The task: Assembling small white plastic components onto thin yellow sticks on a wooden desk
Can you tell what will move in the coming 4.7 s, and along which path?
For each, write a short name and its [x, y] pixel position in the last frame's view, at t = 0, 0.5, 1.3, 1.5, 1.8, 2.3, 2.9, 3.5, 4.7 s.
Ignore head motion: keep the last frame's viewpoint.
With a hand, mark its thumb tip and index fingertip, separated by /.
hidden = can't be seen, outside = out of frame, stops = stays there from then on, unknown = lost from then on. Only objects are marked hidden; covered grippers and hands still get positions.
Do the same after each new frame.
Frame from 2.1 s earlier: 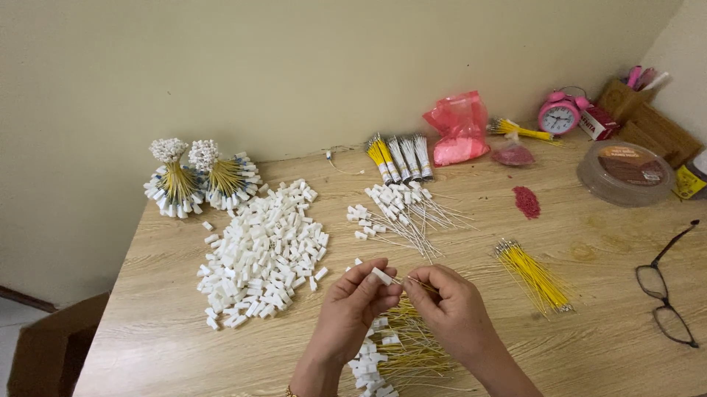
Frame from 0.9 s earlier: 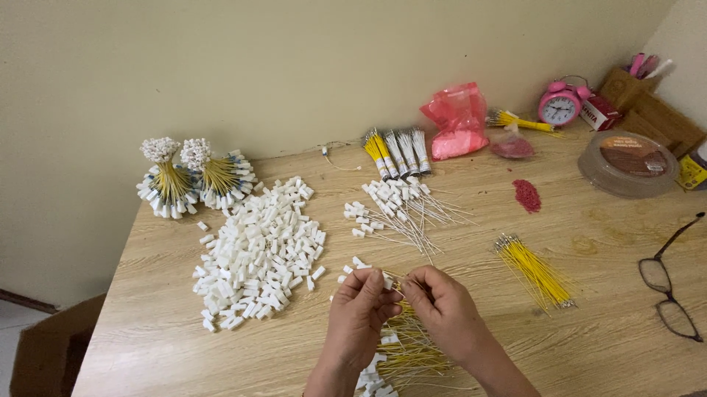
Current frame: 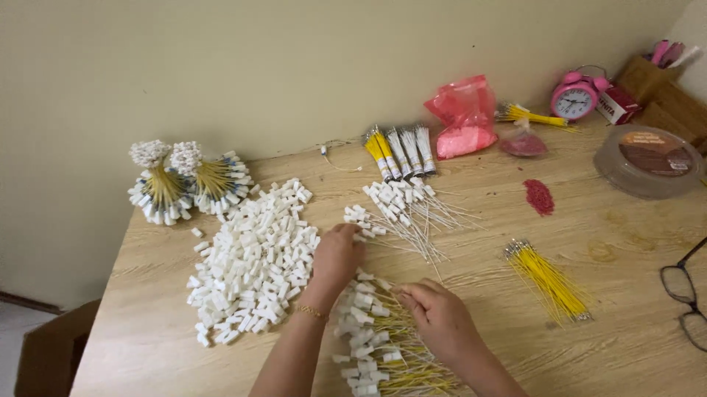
white plastic connector with wire: [358, 236] [357, 238] [382, 301] [381, 298] [391, 307] [394, 303] hidden hidden hidden
white plastic connector with wire: hidden hidden hidden hidden hidden hidden hidden [369, 233] [392, 277]
few thin yellow wires: [400, 292] [419, 290] [427, 318] [427, 318] [426, 320] [414, 311] hidden hidden hidden
small bunch of yellow wires: hidden hidden hidden hidden hidden hidden hidden [530, 260] [421, 277]
left hand: [356, 242]/[359, 235] [356, 242]/[359, 235] [371, 296]/[374, 285] [370, 293]/[374, 282] [380, 298]/[381, 287] [385, 295]/[383, 286] [385, 295]/[386, 288] [364, 241]/[367, 235] [393, 279]/[394, 277]
right hand: [402, 298]/[394, 291] [407, 293]/[403, 286] [412, 315]/[411, 316] [413, 317]/[413, 319] [410, 317]/[409, 317] [411, 313]/[411, 314] [423, 282]/[427, 289] [544, 258]/[547, 261] [411, 284]/[407, 288]

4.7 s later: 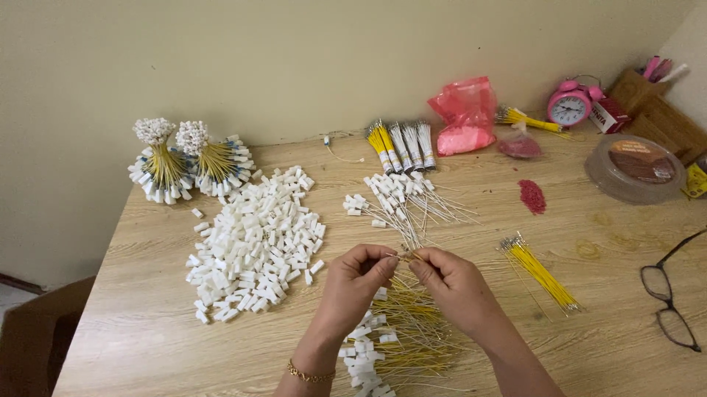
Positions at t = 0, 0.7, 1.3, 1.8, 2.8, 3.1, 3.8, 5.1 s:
white plastic connector with wire: [393, 258] [399, 272] [391, 271] [400, 276] hidden hidden hidden hidden
white plastic connector with wire: hidden hidden hidden hidden hidden [358, 203] [361, 197] [384, 286]
small bunch of yellow wires: [421, 259] [437, 270] [435, 274] [430, 275] [469, 250] [481, 238] [448, 245] [426, 284]
left hand: [395, 260]/[395, 258] [398, 272]/[399, 276] [383, 269]/[381, 263] [392, 275]/[389, 267] [373, 263]/[375, 257] [353, 209]/[357, 196] [358, 201]/[362, 193] [389, 292]/[387, 277]
right hand: [412, 265]/[407, 270] [411, 279]/[408, 271] [417, 277]/[417, 278] [410, 282]/[409, 284] [463, 242]/[449, 248] [466, 242]/[458, 237] [432, 249]/[425, 240] [408, 295]/[410, 295]

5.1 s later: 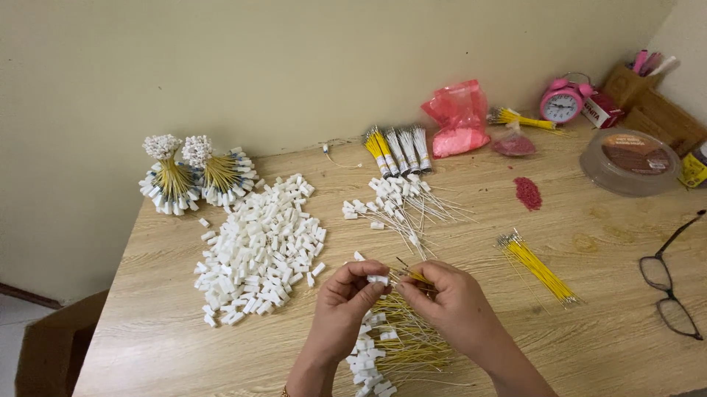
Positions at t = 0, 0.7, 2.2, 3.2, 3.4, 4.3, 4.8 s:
white plastic connector with wire: hidden hidden [409, 230] [391, 277] [391, 276] [393, 279] [395, 281]
small bunch of yellow wires: [418, 277] [412, 278] [454, 257] [421, 282] stops
left hand: [383, 286]/[380, 272] [390, 287]/[390, 274] [407, 238]/[412, 226] [385, 268]/[382, 270] [381, 266]/[379, 270] [384, 271]/[381, 275] [392, 280]/[392, 281]
right hand: [401, 288]/[402, 288] [402, 285]/[404, 287] [434, 262]/[429, 261] [410, 286]/[412, 280] [411, 287]/[412, 283] [409, 288]/[409, 282] [410, 289]/[407, 281]

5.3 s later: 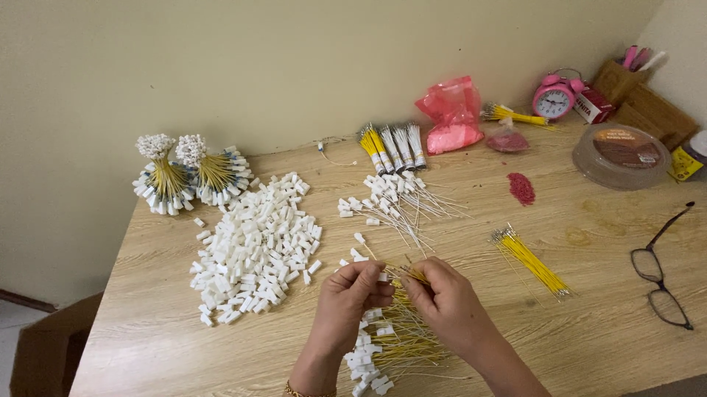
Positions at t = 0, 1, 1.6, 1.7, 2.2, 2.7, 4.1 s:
white plastic connector with wire: [373, 222] [373, 222] [373, 222] [373, 222] [373, 222] [378, 222] [385, 274]
small bunch of yellow wires: [415, 276] [408, 274] [405, 273] [403, 271] [453, 232] [443, 242] [421, 281]
left hand: [376, 269]/[383, 269] [383, 272]/[387, 273] [385, 273]/[389, 275] [381, 268]/[386, 273] [369, 228]/[367, 225] [378, 224]/[379, 224] [379, 274]/[378, 262]
right hand: [405, 283]/[408, 283] [400, 282]/[402, 283] [398, 279]/[402, 283] [395, 275]/[402, 282] [445, 241]/[436, 240] [424, 251]/[419, 246] [410, 286]/[412, 286]

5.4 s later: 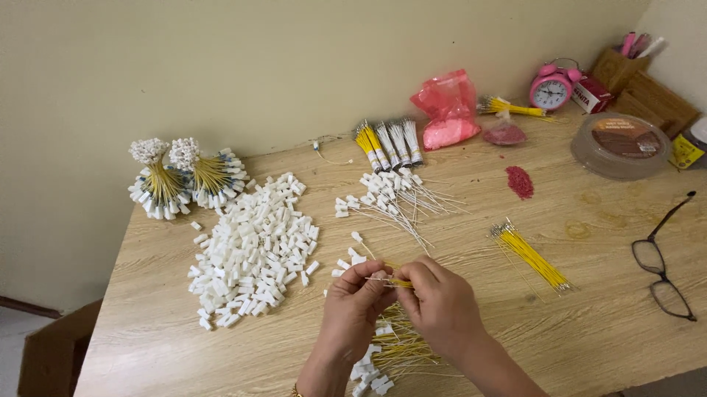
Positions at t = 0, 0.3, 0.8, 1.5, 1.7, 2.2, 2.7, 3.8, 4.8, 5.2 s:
white plastic connector with wire: hidden hidden hidden hidden [343, 200] [341, 200] [350, 210] [357, 235] [349, 264] [353, 262]
small bunch of yellow wires: [403, 283] [424, 257] [392, 272] [392, 288] [404, 275] [419, 244] [402, 220] [387, 235] [385, 261] [385, 260]
left hand: [382, 278]/[380, 267] [367, 268]/[370, 262] [341, 280]/[345, 269] [344, 209]/[345, 204] [348, 217]/[347, 208] [342, 212]/[347, 213] [351, 218]/[356, 208] [352, 238]/[356, 234] [340, 250]/[351, 256] [343, 248]/[354, 256]
right hand: [399, 285]/[401, 281] [417, 258]/[416, 262] [395, 275]/[389, 267] [399, 295]/[390, 282] [400, 276]/[398, 274] [402, 249]/[398, 250] [383, 222]/[382, 227] [367, 240]/[366, 239] [371, 264]/[370, 260] [371, 263]/[369, 260]

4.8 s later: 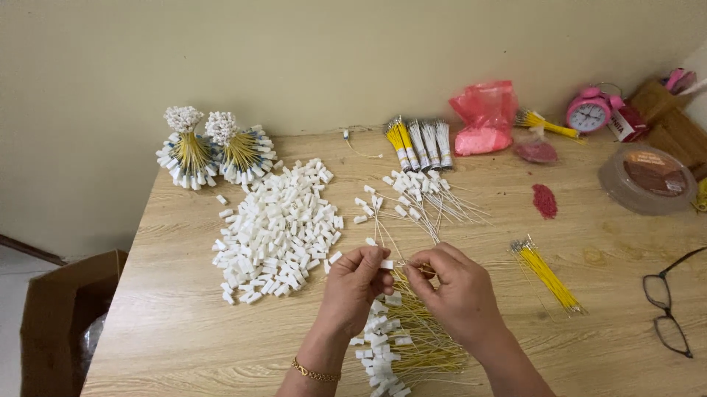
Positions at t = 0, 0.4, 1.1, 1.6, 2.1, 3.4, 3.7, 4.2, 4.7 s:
white plastic connector with wire: hidden hidden hidden hidden hidden hidden [391, 175] [404, 242] [414, 258]
small bunch of yellow wires: [425, 269] [425, 268] [425, 269] [412, 277] [421, 275] [428, 255] [441, 246] [442, 250] [443, 261]
left hand: [379, 250]/[388, 257] [382, 249]/[391, 257] [391, 253]/[395, 261] [386, 264]/[389, 274] [361, 233]/[368, 226] [391, 209]/[382, 206] [393, 185]/[391, 185] [409, 247]/[412, 240] [412, 255]/[415, 258]
right hand: [411, 270]/[411, 266] [411, 268]/[410, 266] [414, 269]/[413, 268] [402, 277]/[405, 277] [418, 275]/[417, 282] [426, 259]/[423, 254] [431, 248]/[426, 243] [427, 253]/[422, 248] [431, 263]/[426, 260]

